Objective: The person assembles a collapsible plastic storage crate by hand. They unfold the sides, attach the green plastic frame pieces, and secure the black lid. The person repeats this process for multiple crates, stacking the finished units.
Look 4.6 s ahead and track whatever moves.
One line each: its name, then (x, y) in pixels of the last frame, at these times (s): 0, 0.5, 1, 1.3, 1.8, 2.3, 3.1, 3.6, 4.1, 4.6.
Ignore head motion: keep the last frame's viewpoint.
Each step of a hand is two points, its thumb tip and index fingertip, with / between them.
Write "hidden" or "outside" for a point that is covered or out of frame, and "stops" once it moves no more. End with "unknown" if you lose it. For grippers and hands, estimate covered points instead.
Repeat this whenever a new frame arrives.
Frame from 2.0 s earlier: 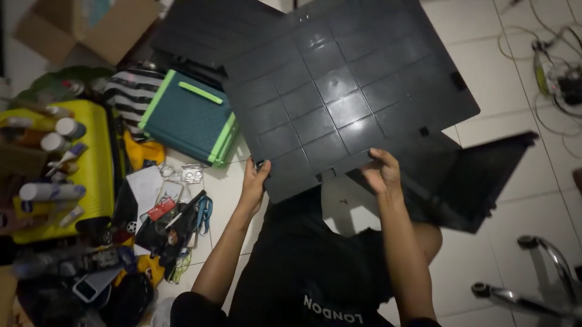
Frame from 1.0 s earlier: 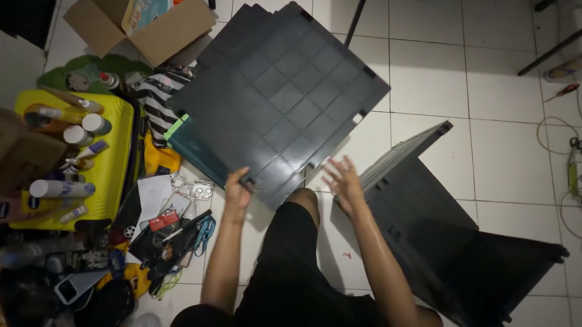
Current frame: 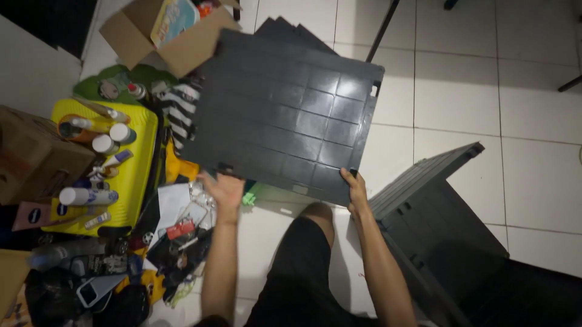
black grid-patterned crate lid: (286, 118) (293, 84) (290, 82) (298, 79) stops
black ribbed crate side panel: (423, 179) (423, 179) (423, 179) (423, 179) (431, 187) (446, 189) (423, 193) (413, 207) (403, 250) (409, 266)
black ribbed crate side panel: (537, 295) (537, 295) (537, 295) (537, 295) (537, 295) (546, 310) (554, 217) (549, 227) (529, 224) (528, 220)
black crate body with green corners: (441, 250) (441, 250) (441, 250) (441, 250) (439, 245) (447, 245) (445, 206) (451, 217) (437, 231) (443, 247)
left hand: (201, 169)/(219, 153) (244, 108)/(233, 103) (254, 115)/(230, 108) (272, 132)/(251, 118) (380, 223)/(375, 204) (395, 216)/(390, 204) (413, 258)/(406, 224) (392, 220)/(390, 210) (403, 214)/(380, 183) (391, 230)/(373, 200)
right hand: (343, 170)/(340, 167) (332, 135)/(331, 135) (329, 139)/(334, 148) (322, 160)/(339, 151) (396, 266)/(406, 253) (413, 256)/(429, 248) (466, 242)/(463, 249) (407, 236)/(421, 223) (413, 287)/(422, 269) (393, 273)/(406, 245)

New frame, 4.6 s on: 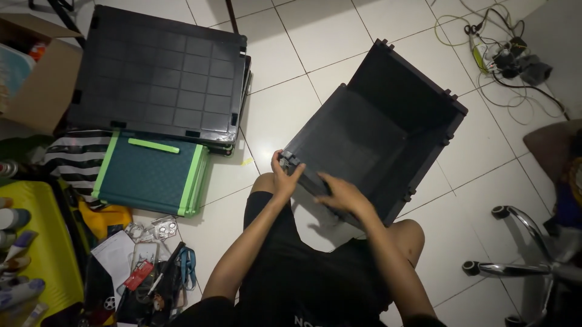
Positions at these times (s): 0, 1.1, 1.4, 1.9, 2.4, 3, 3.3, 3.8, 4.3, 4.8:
black ribbed crate side panel: (316, 191) (290, 145) (301, 147) (322, 161) (313, 164) (313, 176) (314, 177) (314, 176) (313, 177) (320, 177)
black ribbed crate side panel: (405, 95) (405, 68) (408, 56) (420, 77) (421, 80) (421, 78) (425, 79) (424, 80) (417, 79) (414, 74)
black crate body with green corners: (368, 154) (349, 110) (350, 97) (354, 105) (357, 110) (360, 108) (360, 111) (360, 111) stops
left hand: (304, 167)/(280, 151) (263, 99)/(248, 98) (262, 103)/(250, 91) (293, 117)/(285, 98) (310, 112)/(298, 107) (313, 116)/(306, 98) (314, 115)/(307, 97) (313, 118)/(306, 101) (313, 126)/(303, 110) (307, 118)/(294, 103)
right hand: (317, 203)/(320, 173) (310, 162)/(316, 160) (326, 165)/(331, 163) (348, 195)/(352, 194) (320, 173)/(329, 153) (295, 142)/(300, 133) (296, 140)/(300, 132) (294, 142)/(298, 143) (296, 150)/(298, 150) (300, 149)/(311, 141)

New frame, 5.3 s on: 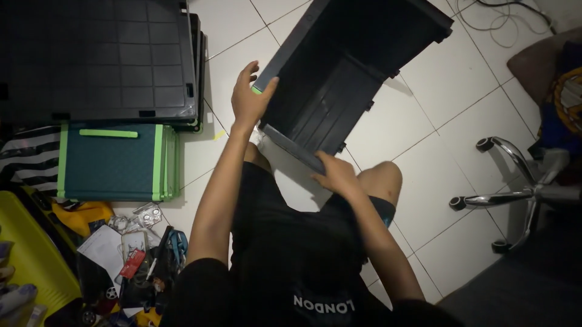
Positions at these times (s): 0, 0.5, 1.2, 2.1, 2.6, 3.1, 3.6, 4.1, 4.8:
black ribbed crate side panel: (293, 153) (330, 154) (239, 102) (113, 53) (103, 43) (67, 50) stops
black ribbed crate side panel: (400, 32) (391, 36) (391, 36) (391, 36) (391, 36) (391, 36) (376, 26) (337, 21) (298, 42)
black crate body with green corners: (327, 77) (300, 85) (300, 85) (300, 85) (300, 85) (300, 85) (327, 88) (339, 104) (359, 103)
left hand: (272, 80)/(254, 65) (271, 152)/(260, 147) (162, 186)/(191, 167) (75, 112)/(88, 109) (105, 101)/(84, 107) (218, 130)/(210, 103) (295, 181)/(289, 156) (313, 177)/(319, 165) (302, 118)/(293, 87)
right hand: (312, 177)/(316, 152) (370, 182)/(375, 174) (329, 92)/(308, 113) (149, 105)/(159, 95) (142, 99)/(155, 91) (224, 143)/(223, 139) (296, 117)/(327, 99) (364, 136)/(375, 106) (346, 114)/(352, 97)

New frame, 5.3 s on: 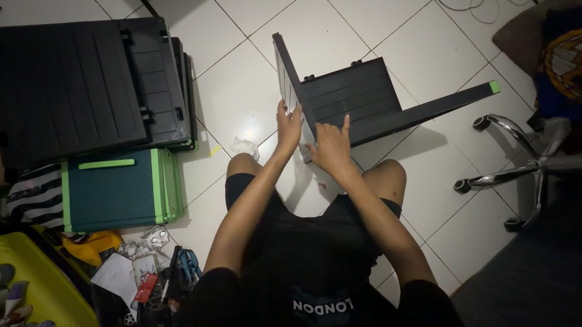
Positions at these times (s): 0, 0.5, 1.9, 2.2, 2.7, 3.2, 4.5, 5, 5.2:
black ribbed crate side panel: (291, 82) (291, 59) (293, 53) (277, 55) (270, 53) (277, 46) (255, 58) (255, 53) (254, 70)
black crate body with green corners: (368, 109) (368, 107) (371, 111) (363, 111) (364, 104) (365, 105) (355, 107) (348, 100) (346, 84)
left hand: (298, 107)/(284, 99) (306, 92)/(286, 68) (306, 86)/(285, 60) (298, 91)/(274, 68) (289, 81)/(267, 71) (290, 81)/(271, 63) (270, 87)/(253, 78) (270, 92)/(255, 75) (264, 95)/(248, 77)
right hand: (309, 145)/(317, 127) (306, 122)/(315, 121) (309, 122)/(312, 123) (303, 128)/(314, 127) (298, 121)/(303, 121) (297, 120)/(303, 117) (282, 145)/(281, 125) (287, 140)/(284, 122) (297, 131)/(295, 117)

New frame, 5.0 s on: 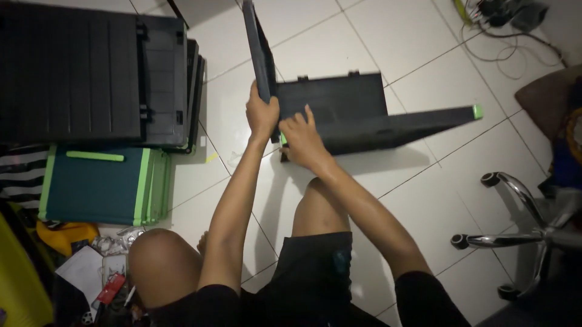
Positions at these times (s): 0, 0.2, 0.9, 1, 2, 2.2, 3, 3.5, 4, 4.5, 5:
black ribbed crate side panel: (261, 56) (258, 74) (252, 93) (260, 92) (270, 125) (266, 121) (190, 88) (101, 80) (68, 92) (146, 77) (146, 77)
black crate body with green corners: (350, 118) (350, 101) (387, 112) (382, 116) (362, 130) (362, 130) (362, 130) (362, 130) (362, 130) (362, 130) (380, 130)
left hand: (271, 99)/(258, 79) (265, 102)/(250, 81) (260, 115)/(240, 97) (268, 118)/(249, 99) (263, 111)/(258, 100) (262, 96)/(259, 92) (166, 160)/(163, 145) (64, 127)/(55, 124) (27, 129)/outside (225, 119)/(231, 113) (292, 156)/(295, 150)
right hand: (283, 151)/(282, 132) (294, 143)/(294, 129) (359, 182)/(359, 172) (356, 193)/(348, 178) (325, 190)/(329, 163) (299, 181)/(305, 142) (253, 78)/(273, 40) (178, 102)/(196, 75) (153, 108)/(167, 82) (238, 149)/(244, 140) (321, 84)/(335, 87)

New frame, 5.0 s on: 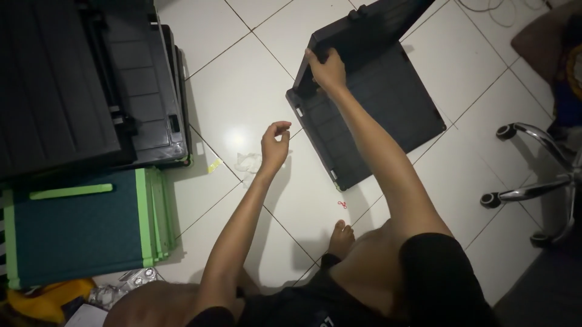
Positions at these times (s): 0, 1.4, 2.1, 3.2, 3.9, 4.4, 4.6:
black crate body with green corners: (373, 91) (370, 112) (367, 113) (374, 110) (363, 110) (369, 112) (369, 117)
left hand: (287, 132)/(288, 125) (298, 166)/(302, 161) (301, 161)/(298, 157) (306, 160)/(307, 157) (297, 159)/(301, 155) stops
right hand: (306, 50)/(320, 53) (315, 157)/(305, 168) (311, 154)/(299, 159) (313, 156)/(302, 164) (319, 154)/(309, 165) (315, 159)/(306, 170) (315, 162)/(307, 171)

